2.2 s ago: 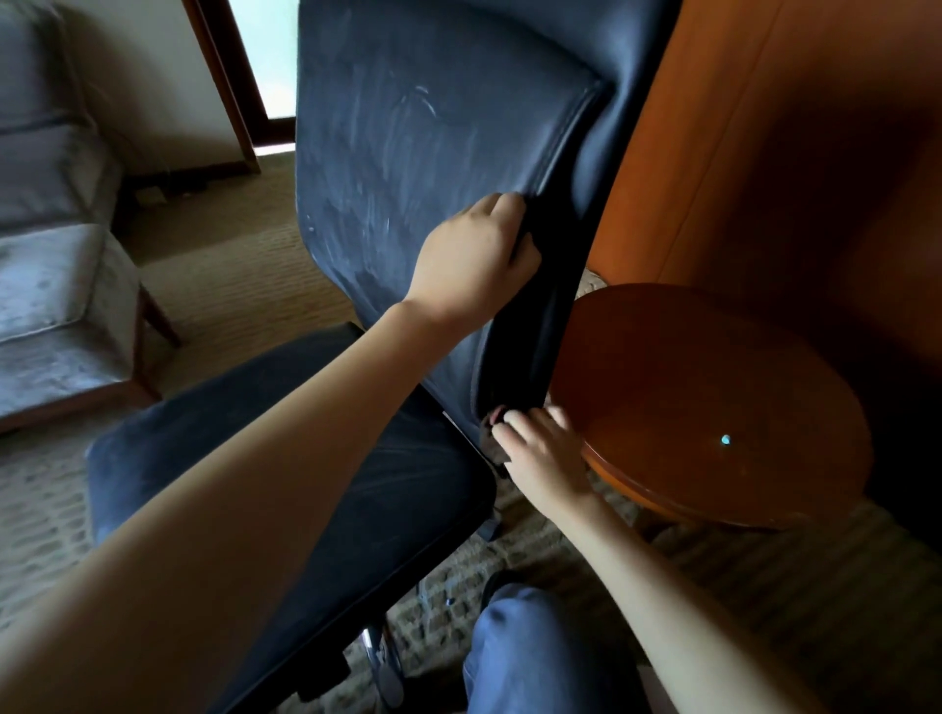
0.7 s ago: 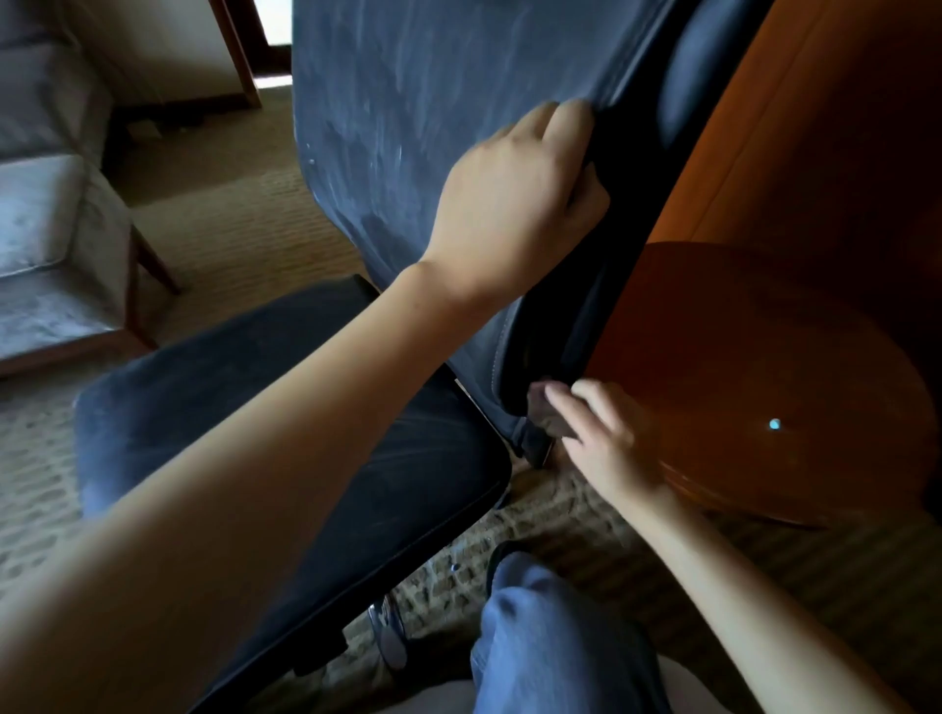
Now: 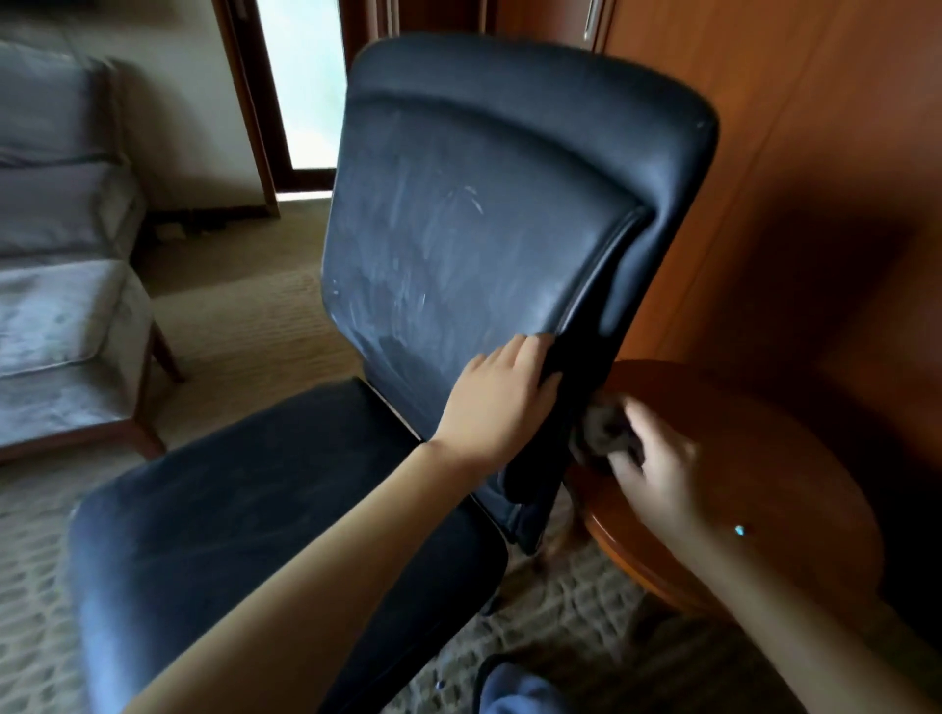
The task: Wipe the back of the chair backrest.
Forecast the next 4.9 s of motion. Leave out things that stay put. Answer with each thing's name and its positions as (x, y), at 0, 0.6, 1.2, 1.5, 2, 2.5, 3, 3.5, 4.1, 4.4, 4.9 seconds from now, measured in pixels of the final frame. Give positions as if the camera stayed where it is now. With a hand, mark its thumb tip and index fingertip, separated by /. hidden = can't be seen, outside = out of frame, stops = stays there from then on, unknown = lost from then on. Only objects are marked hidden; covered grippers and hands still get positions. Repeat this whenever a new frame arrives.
dark reddish-brown rag: (605, 434) (495, 331) (615, 116) (628, 103) (531, 173) (353, 190) (525, 257) (323, 229) (445, 269) (329, 277) (433, 292)
black leather office chair: (427, 368) (427, 368) (446, 350) (447, 346) (443, 373) (471, 384) (455, 397) (461, 395) (462, 397) (475, 395) (469, 401)
left hand: (557, 371)/(542, 348) (460, 289)/(456, 315) (673, 164)/(663, 179) (641, 172)/(647, 149) (578, 206)/(551, 150) (391, 177)/(360, 171) (545, 319)/(551, 256) (329, 234)/(312, 219) (464, 296)/(463, 264) (337, 284)/(329, 270) (450, 332)/(449, 293)
right hand: (615, 428)/(610, 397) (622, 260)/(653, 254) (682, 193)/(667, 186) (699, 186)/(704, 166) (557, 63)/(594, 48) (577, 77)/(602, 60) (483, 104)/(518, 39) (477, 101)/(508, 41) (478, 111)/(517, 40) stops

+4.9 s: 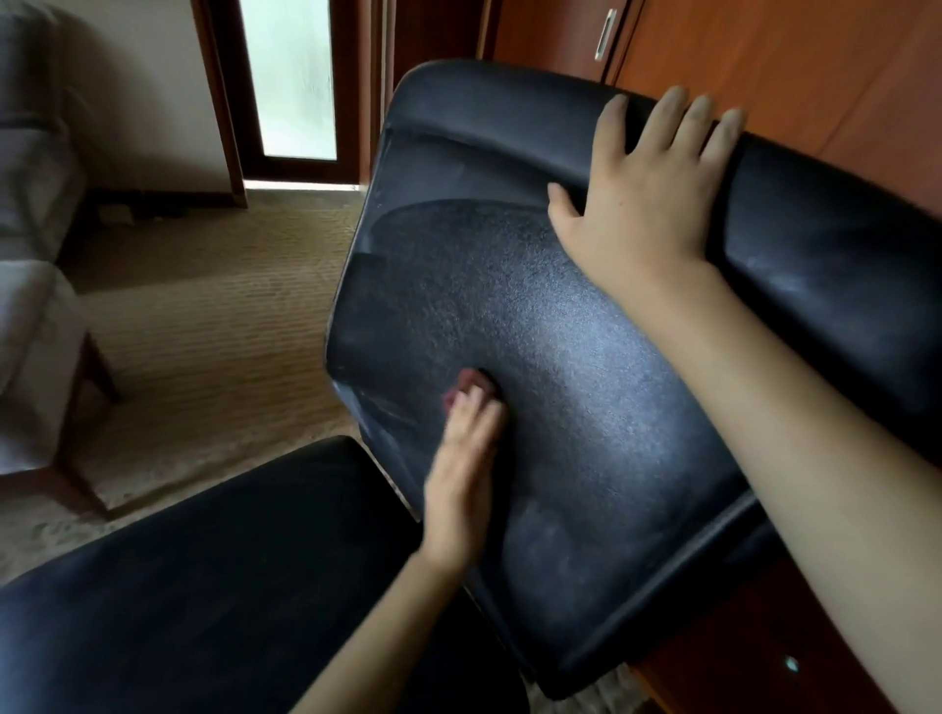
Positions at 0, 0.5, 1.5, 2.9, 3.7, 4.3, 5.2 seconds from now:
dark reddish-brown rag: (471, 390) (330, 372) (539, 540) (511, 586) (424, 431) (340, 293) (343, 253)
black leather office chair: (478, 478) (488, 472) (476, 474) (471, 482) (477, 472) (499, 475) (471, 458)
left hand: (490, 441)/(495, 397) (338, 367)/(330, 359) (572, 613)/(586, 552) (523, 608)/(540, 582) (430, 447)/(417, 414) (335, 302)/(341, 308) (339, 254)/(345, 260)
right hand: (562, 179)/(635, 89) (560, 183)/(630, 91) (564, 174)/(632, 108) (558, 176)/(625, 86) (552, 176)/(622, 87) (567, 192)/(639, 104) (526, 283)/(543, 215)

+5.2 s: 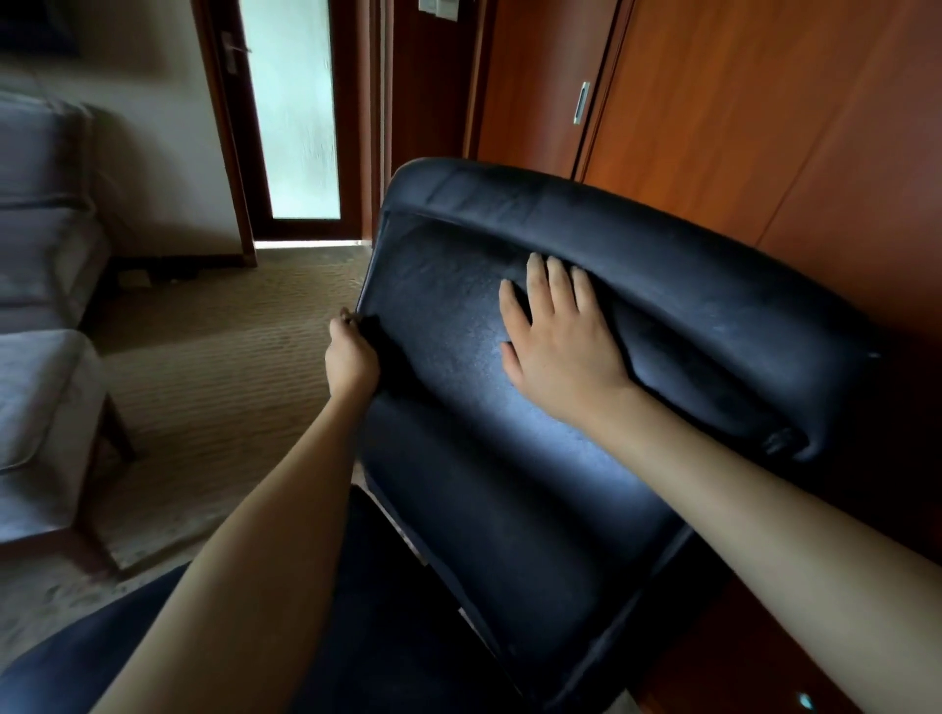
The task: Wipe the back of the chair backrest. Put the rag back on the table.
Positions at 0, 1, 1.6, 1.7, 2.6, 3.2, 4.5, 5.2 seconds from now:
dark reddish-brown rag: (352, 318) outside outside outside outside outside outside outside
black leather office chair: (471, 501) (352, 469) stops
left hand: (348, 320)/(353, 324) outside outside outside outside outside outside outside/(714, 680)
right hand: (512, 342)/(523, 284) outside outside outside outside outside outside outside

